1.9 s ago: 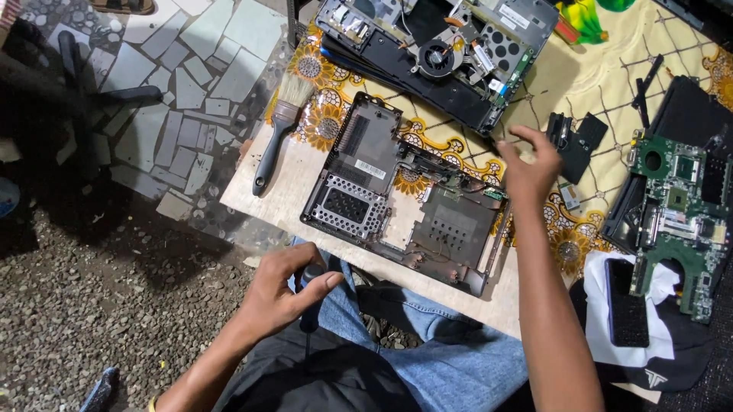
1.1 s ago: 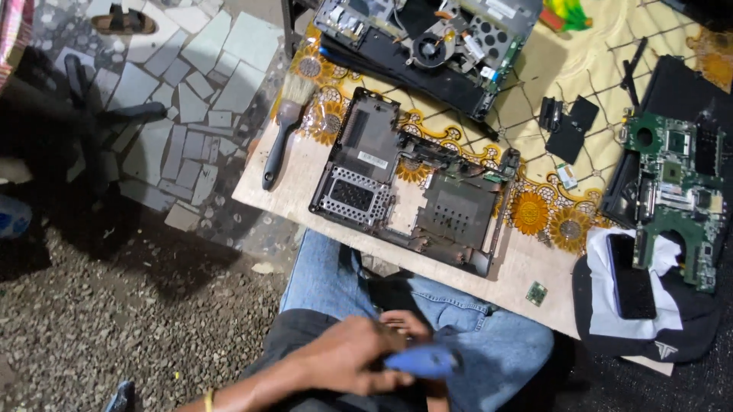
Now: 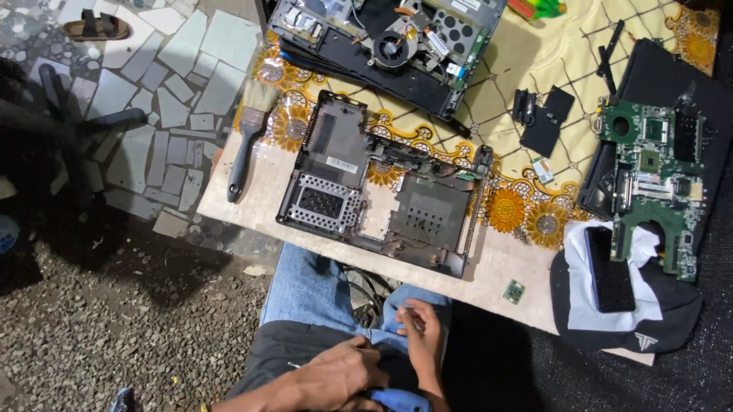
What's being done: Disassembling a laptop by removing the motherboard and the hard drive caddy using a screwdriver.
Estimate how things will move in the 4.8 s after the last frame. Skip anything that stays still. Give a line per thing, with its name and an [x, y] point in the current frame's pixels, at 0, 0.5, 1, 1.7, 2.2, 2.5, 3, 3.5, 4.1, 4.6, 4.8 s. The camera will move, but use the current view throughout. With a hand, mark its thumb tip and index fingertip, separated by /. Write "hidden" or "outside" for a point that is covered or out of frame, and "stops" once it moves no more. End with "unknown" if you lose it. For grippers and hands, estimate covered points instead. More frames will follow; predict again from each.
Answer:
blue-handled screwdriver: [376, 396] [386, 397] [383, 376] [374, 356] [369, 358] [367, 360] [369, 375] [367, 312] [532, 195] [465, 199] [460, 202]
black laptop bottom case with metal drive caddy: [384, 185] [384, 185] [384, 185] [384, 185] [377, 187] [365, 194] [347, 202] stops
small green port circuit board: [468, 175] [468, 175] [468, 175] [468, 175] [468, 175] [450, 212] [422, 242] [417, 244] hidden hidden hidden
left hand: [377, 410]/[375, 389] [393, 406]/[377, 396] [393, 396]/[380, 382] [389, 375]/[367, 365] [387, 374]/[368, 367] [381, 378]/[363, 365] [378, 384]/[382, 384] [407, 320]/[406, 317] [554, 202]/[539, 222] [480, 200]/[470, 224] [482, 206]/[472, 232]
right hand: [401, 312]/[405, 304] [399, 309]/[404, 299] [393, 307]/[396, 299] [414, 306]/[409, 306] [458, 220]/[466, 210] [431, 261]/[439, 255] [410, 281]/[405, 281] [436, 259]/[447, 242] [438, 264]/[445, 275] [436, 258]/[445, 228] [440, 248]/[446, 228]

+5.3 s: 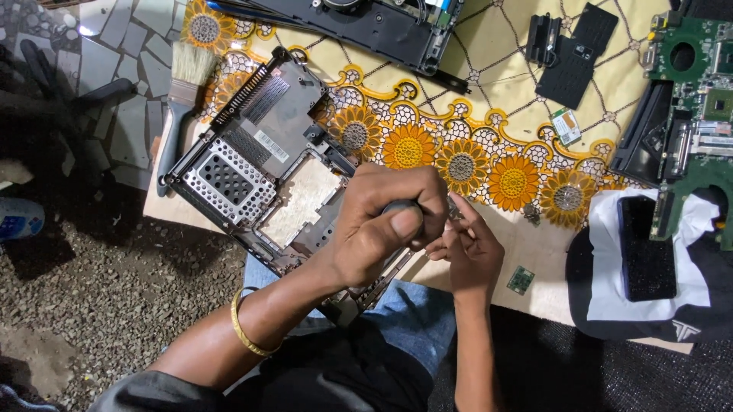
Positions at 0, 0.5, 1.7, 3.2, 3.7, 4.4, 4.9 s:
blue-handled screwdriver: [401, 211] [390, 217] [401, 225] hidden hidden hidden hidden
left hand: [422, 225]/[433, 245] [409, 229]/[420, 249] [423, 239]/[431, 256] [485, 229]/[441, 251] [478, 223]/[471, 212] [483, 235]/[486, 229] [479, 209]/[473, 198]
right hand: [447, 227]/[455, 196] [432, 240]/[454, 199] [431, 242]/[457, 196] [457, 227]/[481, 191] [461, 250]/[525, 184] [432, 224]/[497, 176] [428, 215]/[499, 170]

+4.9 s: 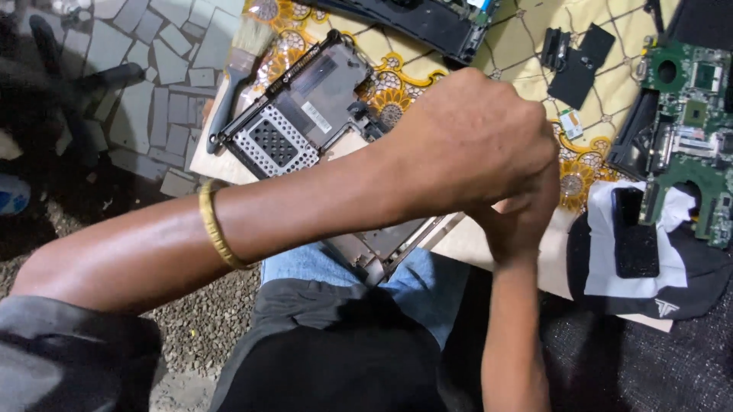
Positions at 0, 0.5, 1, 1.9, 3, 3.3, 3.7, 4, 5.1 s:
left hand: [513, 163]/[510, 152] [539, 156]/[499, 158] [531, 183]/[517, 188] [544, 149]/[538, 151] [561, 101]/[540, 114] [538, 163]/[542, 163] [544, 155]/[523, 156] [525, 177]/[527, 180] [555, 150]/[533, 143]
right hand: [462, 176]/[529, 133] [463, 188]/[545, 129] [468, 172]/[527, 140] [487, 174]/[563, 126] [498, 145]/[548, 128] [501, 154]/[551, 140] [471, 174]/[528, 158] [475, 168]/[539, 152] [474, 181]/[576, 143]

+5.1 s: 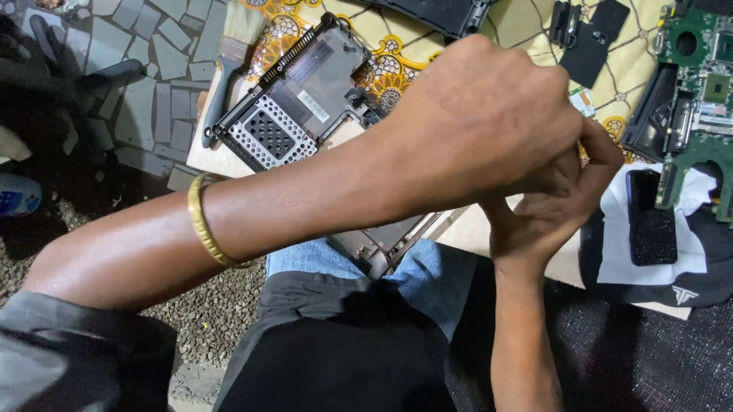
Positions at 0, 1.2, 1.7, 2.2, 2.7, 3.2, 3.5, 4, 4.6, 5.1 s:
blue-handled screwdriver: hidden hidden hidden hidden hidden hidden hidden [483, 122] [393, 117] [380, 144]
left hand: [553, 137]/[530, 129] [503, 166]/[544, 135] [513, 183]/[524, 126] [502, 158]/[538, 127] [502, 139]/[521, 111] [504, 111]/[553, 73] [497, 103]/[526, 66] [470, 131]/[469, 64] [394, 119]/[375, 76] [378, 154]/[359, 120]
right hand: [469, 172]/[575, 127] [466, 185]/[508, 146] [462, 183]/[491, 161] [466, 184]/[492, 151] [471, 181]/[491, 139] [453, 182]/[459, 174] [463, 183]/[460, 177] [486, 145]/[480, 139] [502, 162]/[502, 163] [482, 249]/[478, 250]

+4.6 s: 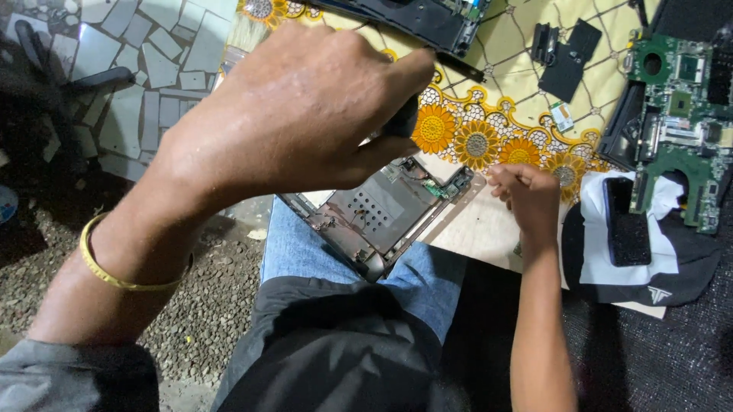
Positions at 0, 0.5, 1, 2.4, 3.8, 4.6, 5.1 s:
blue-handled screwdriver: [403, 124] [389, 149] [391, 159] [358, 224] [346, 222] [354, 236] [352, 235]
left hand: [404, 125]/[388, 85] [386, 158]/[370, 126] [385, 166]/[376, 138] [342, 244]/[337, 215] [342, 236]/[335, 226] [350, 249]/[341, 241] [351, 249]/[340, 242]
right hand: [494, 172]/[494, 172] [475, 254]/[471, 255] [531, 265]/[525, 266] [465, 187]/[473, 175] [476, 190]/[477, 175] [446, 206]/[461, 191] [443, 207]/[459, 199]

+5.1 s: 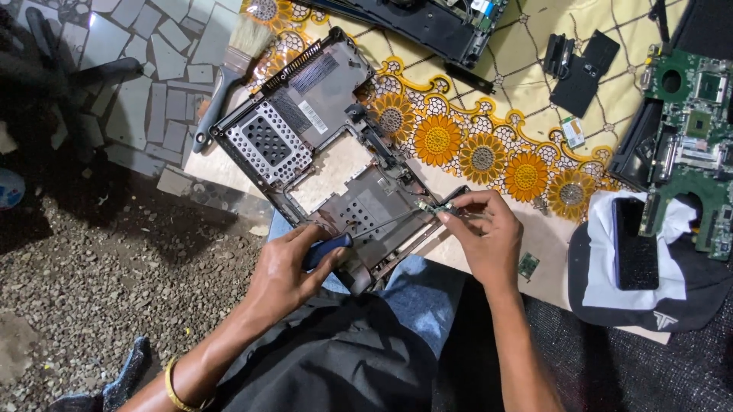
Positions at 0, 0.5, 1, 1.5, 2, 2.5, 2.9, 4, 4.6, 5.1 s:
blue-handled screwdriver: [347, 239] [348, 238] [348, 238] [342, 239] [365, 210] [463, 188] [463, 188] [381, 194] [339, 237] [347, 258]
small green port circuit board: [439, 208] [431, 216] [436, 217] [433, 218] [433, 215] [448, 209] [456, 195] [482, 152] [472, 122] [472, 122]
left hand: [344, 253]/[335, 245] [345, 252]/[334, 245] [344, 251]/[335, 245] [334, 254]/[326, 249] [381, 240]/[376, 211] [435, 208]/[434, 201] [438, 210]/[436, 196] [375, 224]/[376, 210] [333, 265]/[330, 268] [345, 281]/[338, 282]
right hand: [441, 215]/[458, 206] [444, 212]/[454, 198] [449, 212]/[454, 196] [450, 218]/[459, 202] [452, 217]/[462, 201] [452, 210]/[461, 198] [456, 206]/[463, 196] [507, 148]/[511, 140] [545, 267]/[554, 256] unknown

